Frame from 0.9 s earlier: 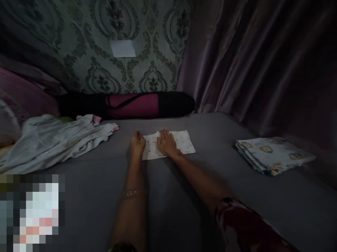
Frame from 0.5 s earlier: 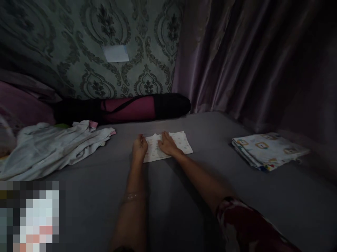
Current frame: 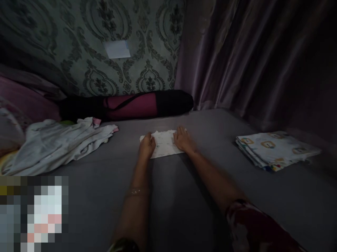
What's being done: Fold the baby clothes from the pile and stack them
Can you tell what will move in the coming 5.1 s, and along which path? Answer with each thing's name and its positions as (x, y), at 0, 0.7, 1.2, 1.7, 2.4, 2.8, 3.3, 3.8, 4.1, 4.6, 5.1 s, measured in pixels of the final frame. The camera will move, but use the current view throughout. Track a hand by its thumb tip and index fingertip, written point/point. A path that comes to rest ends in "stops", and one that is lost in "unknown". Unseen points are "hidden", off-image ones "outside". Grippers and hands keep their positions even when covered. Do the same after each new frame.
small white patterned baby garment: (165, 143) (165, 142) (165, 143) (166, 143) (174, 135) (174, 172) (172, 171) (170, 169) stops
left hand: (153, 138)/(152, 133) (153, 140)/(147, 136) (145, 139)/(146, 138) (147, 139)/(148, 138) (148, 135)/(147, 128) (140, 191)/(152, 180) (164, 176)/(168, 168) (168, 168)/(165, 157) (166, 165)/(164, 156) (164, 166)/(158, 156) (160, 166)/(150, 156)
right hand: (174, 134)/(178, 129) (176, 135)/(180, 130) (184, 132)/(182, 129) (183, 133)/(180, 129) (200, 127)/(196, 123) (211, 173)/(198, 174) (186, 169)/(177, 161) (171, 168)/(169, 156) (171, 168)/(166, 156) (171, 168)/(167, 157) (177, 163)/(177, 152)

